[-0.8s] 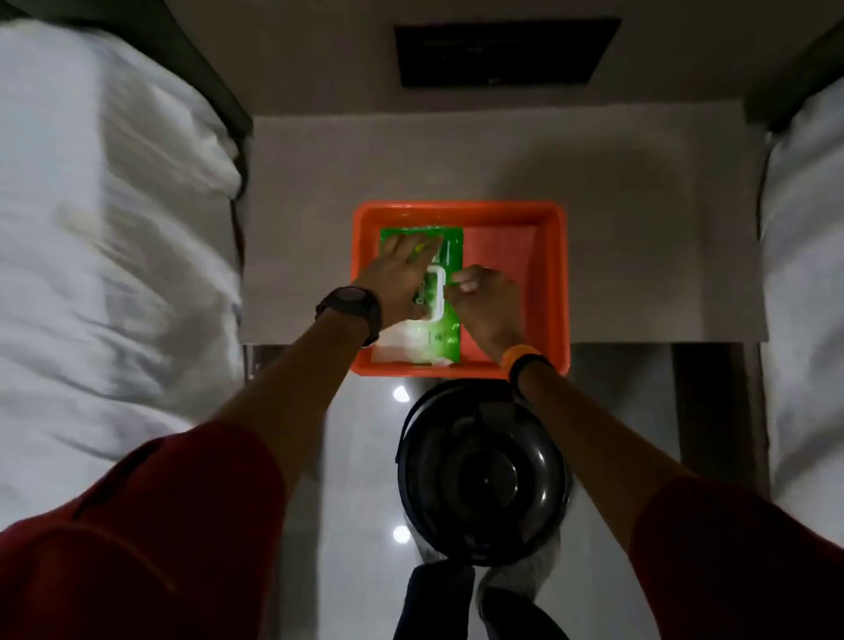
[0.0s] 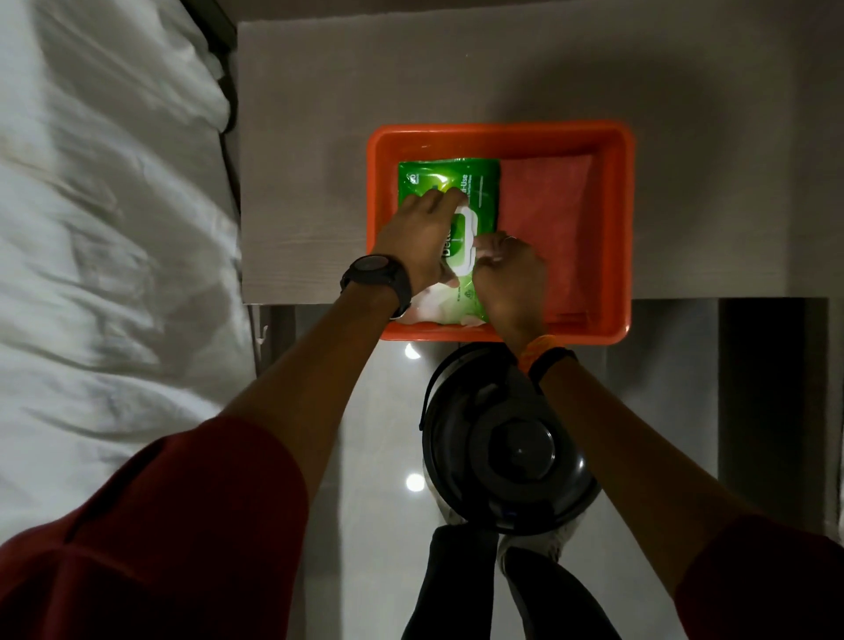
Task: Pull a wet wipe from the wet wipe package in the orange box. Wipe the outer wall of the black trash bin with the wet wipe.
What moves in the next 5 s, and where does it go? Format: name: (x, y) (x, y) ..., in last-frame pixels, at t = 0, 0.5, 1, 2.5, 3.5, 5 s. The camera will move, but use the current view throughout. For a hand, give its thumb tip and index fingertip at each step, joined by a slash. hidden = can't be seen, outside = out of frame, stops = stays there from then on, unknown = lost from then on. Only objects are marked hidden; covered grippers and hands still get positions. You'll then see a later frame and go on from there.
green and white wet wipe package: (447, 241) (447, 243) (449, 244) (461, 299) stops
white wet wipe: hidden (445, 228) (440, 229) (622, 456) (542, 396) (593, 396)
black pedal trash bin with lid: (512, 442) (512, 442) (512, 442) (526, 452) (518, 470) (538, 446)
left hand: (451, 290)/(457, 204) (434, 264)/(431, 178) (432, 262)/(427, 190) (610, 506)/(606, 460) (538, 537)/(533, 478) (602, 462)/(582, 458)
right hand: (487, 263)/(472, 246) (449, 251)/(462, 209) (443, 211)/(448, 220) (617, 475)/(596, 467) (545, 404)/(529, 388) (603, 403)/(590, 387)

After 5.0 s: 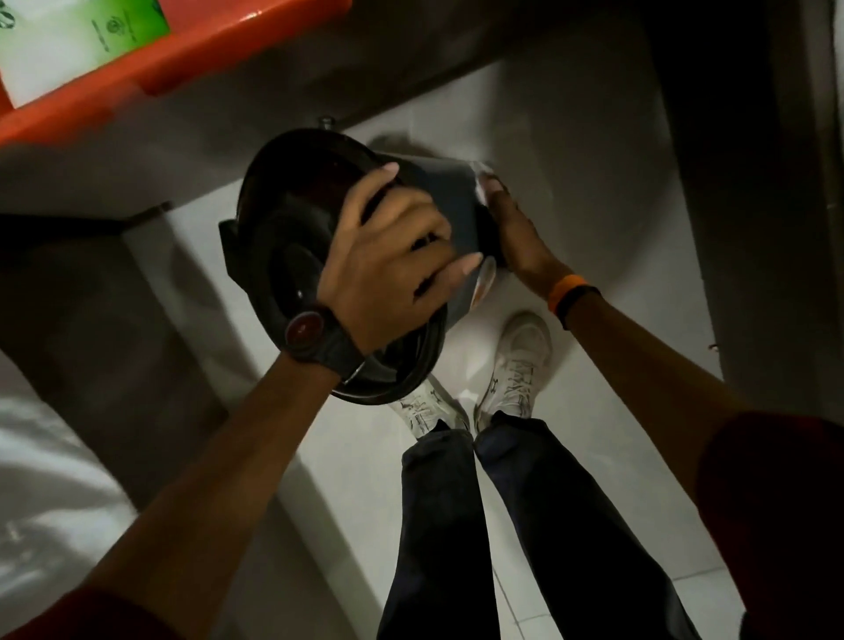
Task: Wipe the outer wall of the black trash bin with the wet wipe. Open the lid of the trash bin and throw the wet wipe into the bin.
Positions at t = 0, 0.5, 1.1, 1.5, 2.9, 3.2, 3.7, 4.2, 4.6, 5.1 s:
white wet wipe: (483, 183) (511, 201) (504, 194) (505, 214) (485, 185) (534, 204) (549, 256) (566, 315) (574, 371) (499, 377)
black pedal trash bin with lid: (376, 257) (397, 270) (405, 298) (411, 297) (405, 285) (405, 288) (429, 247) (428, 259) (423, 266) (414, 273)
left hand: (462, 236)/(445, 249) (404, 184)/(367, 255) (443, 240)/(411, 268) (405, 194)/(383, 248) (372, 157)/(345, 215) (393, 151)/(366, 209) (556, 327)/(570, 288) (440, 383)/(495, 317) (467, 406)/(467, 312) outside/(11, 131)
right hand: (491, 181)/(481, 176) (490, 239)/(492, 202) (494, 202)/(486, 187) (516, 243)/(511, 208) (496, 202)/(485, 181) (524, 210)/(513, 217) (539, 337)/(533, 326) (549, 303)/(532, 293) (587, 377)/(586, 354) (503, 376)/(497, 354)

